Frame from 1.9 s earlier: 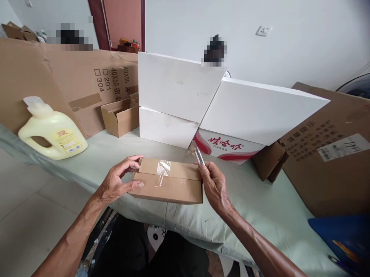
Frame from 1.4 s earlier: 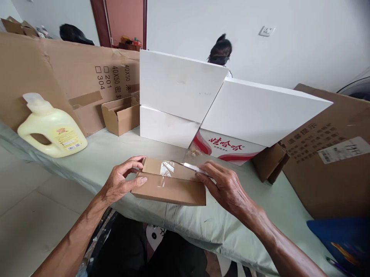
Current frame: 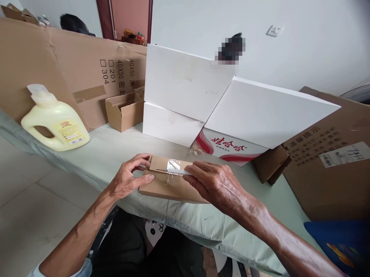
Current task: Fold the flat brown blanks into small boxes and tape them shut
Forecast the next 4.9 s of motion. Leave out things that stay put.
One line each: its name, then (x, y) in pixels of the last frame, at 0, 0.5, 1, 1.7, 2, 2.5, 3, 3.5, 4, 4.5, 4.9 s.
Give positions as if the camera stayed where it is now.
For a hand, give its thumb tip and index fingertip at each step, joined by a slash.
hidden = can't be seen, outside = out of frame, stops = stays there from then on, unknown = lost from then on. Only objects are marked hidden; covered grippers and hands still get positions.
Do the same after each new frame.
small brown cardboard box: (172, 181) (172, 181) (173, 179) (177, 173) (180, 170) (183, 169) (186, 169) (189, 170) (176, 184) (179, 186) (184, 188)
white utility knife: (185, 174) (183, 176) (185, 178) (195, 169) (197, 165) (203, 164) (236, 165) (243, 183) (253, 210) stops
left hand: (154, 176)/(150, 170) (156, 177)/(152, 172) (154, 178)/(151, 173) (156, 169)/(153, 168) (158, 167)/(153, 166) (161, 166)/(156, 166) (159, 168)/(156, 167) (164, 167)/(162, 164) (154, 181)/(159, 164) (149, 175)/(167, 167) (167, 188)/(170, 175)
right hand: (187, 173)/(194, 182) (186, 174)/(193, 184) (189, 175)/(195, 186) (201, 167)/(205, 176) (202, 162)/(207, 170) (209, 160)/(213, 170) (237, 168)/(233, 167) (219, 187)/(218, 176) (210, 200)/(213, 187) (197, 201)/(199, 186) (202, 195)/(203, 190)

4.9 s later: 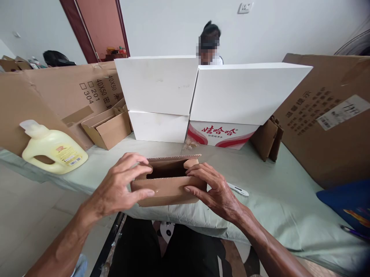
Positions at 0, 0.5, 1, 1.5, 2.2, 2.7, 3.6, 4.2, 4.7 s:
small brown cardboard box: (168, 182) (171, 180) (171, 181) (170, 183) (165, 183) (166, 184) (164, 200) (165, 202) (163, 206)
piece of clear tape: (161, 158) (161, 158) (161, 158) (161, 158) (161, 158) (161, 158) (161, 158) (157, 189) (156, 193)
left hand: (151, 185)/(154, 172) (160, 181)/(160, 177) (156, 180)/(160, 188) (157, 177)/(158, 184) (133, 166)/(133, 169) (140, 172)/(142, 175) (138, 170)/(143, 173) (154, 184)/(158, 189) (153, 180)/(150, 189)
right hand: (185, 185)/(187, 180) (185, 183)/(186, 178) (185, 182)/(187, 181) (184, 184)/(188, 183) (178, 180)/(176, 161) (175, 185)/(176, 166) (176, 207)/(176, 188) (175, 210)/(176, 191) (174, 217)/(175, 196)

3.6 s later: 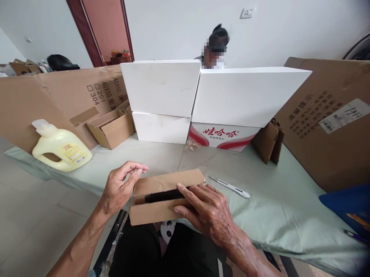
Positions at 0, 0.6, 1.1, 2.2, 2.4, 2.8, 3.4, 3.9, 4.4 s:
small brown cardboard box: (166, 197) (167, 199) (166, 202) (165, 205) (165, 207) (162, 207) (161, 207) (162, 207) (165, 205)
piece of clear tape: (159, 183) (159, 187) (158, 190) (156, 185) (157, 185) (154, 186) (151, 188) (154, 192) (155, 198)
left hand: (142, 168)/(146, 171) (157, 182)/(160, 187) (156, 178)/(153, 187) (153, 180)/(152, 189) (153, 181)/(151, 191) (150, 182)/(149, 191) (148, 190)/(152, 188) (150, 186)/(153, 195) (153, 193)/(156, 202)
right hand: (177, 204)/(177, 186) (176, 207)/(177, 189) (175, 213)/(176, 194) (173, 213)/(174, 196) (173, 216)/(174, 197) (170, 219)/(171, 199) (168, 221)/(170, 200) (169, 219)/(170, 200) (170, 217)/(172, 196)

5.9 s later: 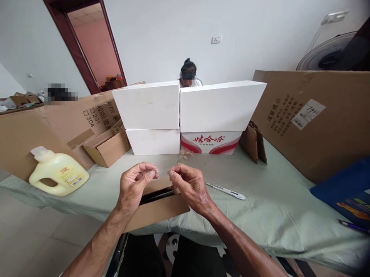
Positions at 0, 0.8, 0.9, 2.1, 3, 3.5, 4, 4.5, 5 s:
small brown cardboard box: (157, 205) (157, 205) (157, 205) (157, 205) (157, 205) (157, 205) (157, 205) (157, 205) (165, 275)
piece of clear tape: (157, 173) (162, 180) (162, 180) (164, 175) (184, 154) stops
left hand: (155, 170)/(154, 168) (163, 177)/(162, 179) (163, 176)/(160, 176) (163, 177)/(162, 177) (156, 177)/(157, 177) (153, 180)/(155, 180) (136, 184)/(141, 187) (138, 235)/(150, 216) outside/(134, 253)
right hand: (169, 171)/(171, 181) (161, 181)/(162, 184) (161, 180)/(164, 184) (164, 170)/(166, 173) (187, 152)/(187, 157) (186, 154)/(184, 154) (188, 154)/(187, 156) (172, 196)/(171, 192) (192, 225)/(185, 215)

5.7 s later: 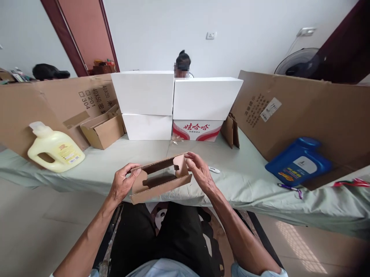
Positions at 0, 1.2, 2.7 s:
small brown cardboard box: (161, 178) (163, 176) (157, 164)
left hand: (140, 168)/(141, 168) (150, 168)/(144, 163) (129, 141)/(123, 150)
right hand: (184, 159)/(183, 153) (185, 157)/(185, 142) (186, 158)/(174, 145)

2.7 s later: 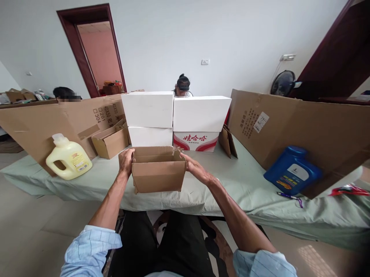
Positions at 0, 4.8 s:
small brown cardboard box: (158, 169) (223, 132)
small brown cardboard box: (112, 142) (143, 161)
left hand: (135, 149)/(129, 157) (133, 166)/(135, 169)
right hand: (183, 163)/(174, 153) (203, 176)/(201, 173)

